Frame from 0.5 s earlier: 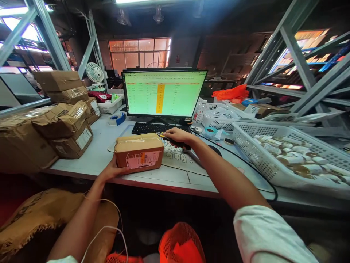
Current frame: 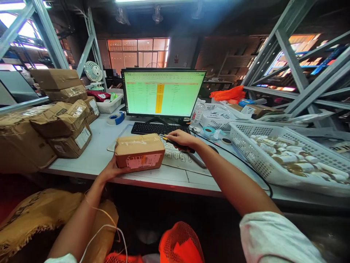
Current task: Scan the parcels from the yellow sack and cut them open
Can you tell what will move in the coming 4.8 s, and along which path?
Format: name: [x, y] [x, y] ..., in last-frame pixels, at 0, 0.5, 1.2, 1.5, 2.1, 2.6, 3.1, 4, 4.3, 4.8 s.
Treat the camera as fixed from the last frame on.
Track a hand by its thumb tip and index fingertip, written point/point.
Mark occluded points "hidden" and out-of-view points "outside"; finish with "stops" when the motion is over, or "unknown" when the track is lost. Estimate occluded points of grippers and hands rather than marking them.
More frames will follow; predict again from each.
small cardboard box with pink and orange label: [140, 153] [134, 151] [124, 147] [129, 146] [129, 149] [125, 148] [126, 153] [133, 168] [133, 153] [134, 150]
black and yellow utility knife: [178, 144] [187, 159] [146, 143] [153, 155] [152, 139] [161, 143] [143, 146] [166, 157] [171, 159] [171, 159]
right hand: [163, 136]/[168, 143] [172, 149]/[178, 156] [149, 150]/[144, 136] [158, 160]/[151, 148] [150, 142]/[135, 137] [162, 146]/[150, 140] [148, 146]/[135, 143] [135, 148]/[132, 147] [135, 143]/[133, 144] [137, 135]/[139, 140]

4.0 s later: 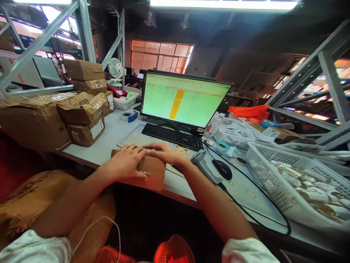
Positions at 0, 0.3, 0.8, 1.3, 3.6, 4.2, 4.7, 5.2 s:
small cardboard box with pink and orange label: [143, 168] [145, 153] [145, 150] [143, 147] hidden hidden hidden hidden
gray barcode scanner: [205, 167] [205, 167] [205, 167] [205, 167] [205, 167] [205, 167] [205, 167] [199, 161]
white product box: hidden hidden hidden [144, 142] hidden hidden [143, 144] [149, 152]
left hand: [147, 177]/[148, 156] [146, 155]/[145, 143] [147, 150]/[151, 141] [146, 164]/[145, 153] unknown
right hand: [150, 149]/[145, 147] [149, 144]/[146, 144] [151, 136]/[151, 141] [152, 135]/[150, 133] unknown

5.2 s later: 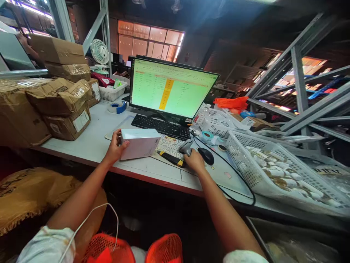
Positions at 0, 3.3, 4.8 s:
yellow woven sack: [44, 205] outside outside
left hand: [130, 143]/[122, 132] outside [45, 169]/[48, 168]
right hand: [187, 155]/[191, 152] [114, 163]/[114, 159] outside

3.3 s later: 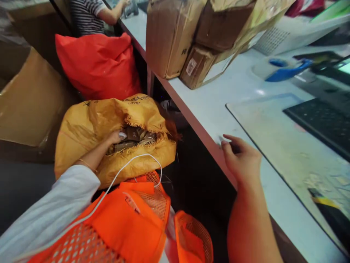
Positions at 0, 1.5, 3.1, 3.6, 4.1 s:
yellow woven sack: [115, 139] [122, 135] [123, 137] [129, 126] [126, 133]
left hand: [125, 125]/[123, 124] [164, 101]/[164, 102] [125, 137]/[127, 136] [103, 76]/[98, 70] unknown
right hand: [221, 140]/[220, 136] [98, 151]/[106, 157] [162, 164]/[159, 154] [162, 165]/[161, 151] [158, 151]/[165, 136]

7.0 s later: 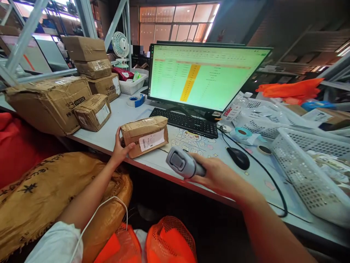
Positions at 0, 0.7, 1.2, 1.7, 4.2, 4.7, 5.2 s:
gray barcode scanner: [185, 164] [181, 166] [179, 166] [203, 166] [191, 143] [190, 144] [195, 147]
crumpled taped cardboard parcel: [145, 136] [152, 142] stops
small taped parcel with white labels: [94, 113] [95, 111] [107, 107] hidden [129, 128] stops
large worn cardboard box: [50, 105] [50, 105] [50, 105] [50, 105] [88, 114] [102, 117] [90, 107]
left hand: [134, 143]/[119, 126] [101, 119]/[83, 110] [108, 117]/[94, 106] unknown
right hand: [186, 175]/[183, 159] [185, 177]/[184, 169] [184, 179]/[183, 171] [202, 179]/[202, 168] [192, 148]/[193, 149] [192, 148]/[193, 151] [198, 152]/[198, 154]

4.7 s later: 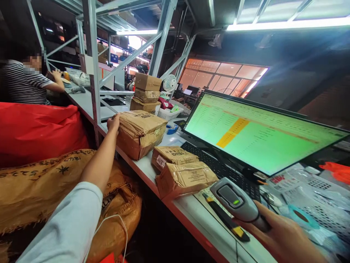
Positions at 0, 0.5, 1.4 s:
gray barcode scanner: [238, 203] [247, 210] hidden
large worn cardboard box: [140, 133] [137, 123] [139, 129]
left hand: [120, 113]/[118, 117] [121, 98]/[119, 102] [156, 151]/[155, 153]
right hand: [241, 210]/[240, 213] [252, 219]/[250, 221] unknown

